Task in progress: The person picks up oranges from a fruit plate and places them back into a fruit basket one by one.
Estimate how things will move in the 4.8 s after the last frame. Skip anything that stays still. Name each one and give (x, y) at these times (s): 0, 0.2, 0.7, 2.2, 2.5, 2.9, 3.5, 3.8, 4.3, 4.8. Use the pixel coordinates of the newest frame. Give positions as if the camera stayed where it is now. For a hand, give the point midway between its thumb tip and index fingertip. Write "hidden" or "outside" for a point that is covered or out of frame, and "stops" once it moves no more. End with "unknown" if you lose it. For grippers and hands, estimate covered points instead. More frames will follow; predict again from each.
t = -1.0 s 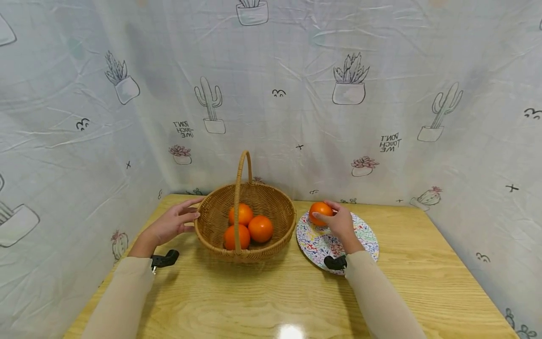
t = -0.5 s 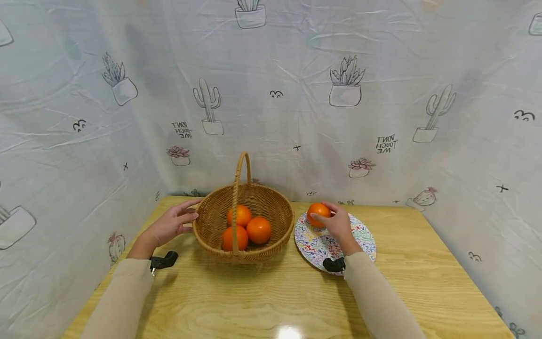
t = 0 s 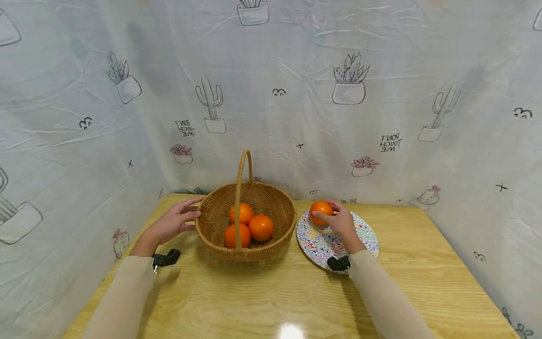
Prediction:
orange: (321, 213) (320, 213) (318, 214) (309, 199) (298, 197) (287, 193) (273, 189) (266, 191) (263, 199) (261, 203)
right hand: (317, 207) (316, 207) (316, 209) (305, 195) (294, 192) (282, 189) (268, 183) (260, 186) (257, 199) (260, 203)

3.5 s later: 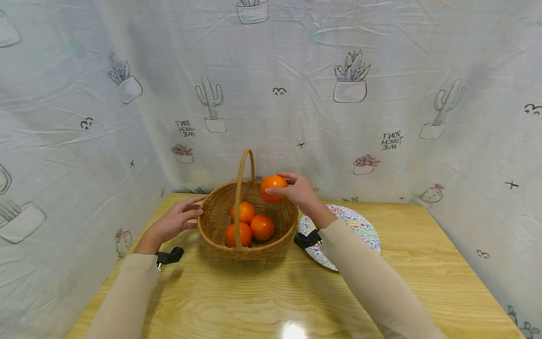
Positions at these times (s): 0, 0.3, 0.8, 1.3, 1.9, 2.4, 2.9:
orange: (274, 188) (267, 190) (264, 199) stops
left hand: (200, 204) (200, 204) (200, 204) (200, 204) (201, 203) (200, 191) (208, 184)
right hand: (269, 183) (261, 186) (258, 198) (261, 202) (263, 200) (267, 191) (291, 184)

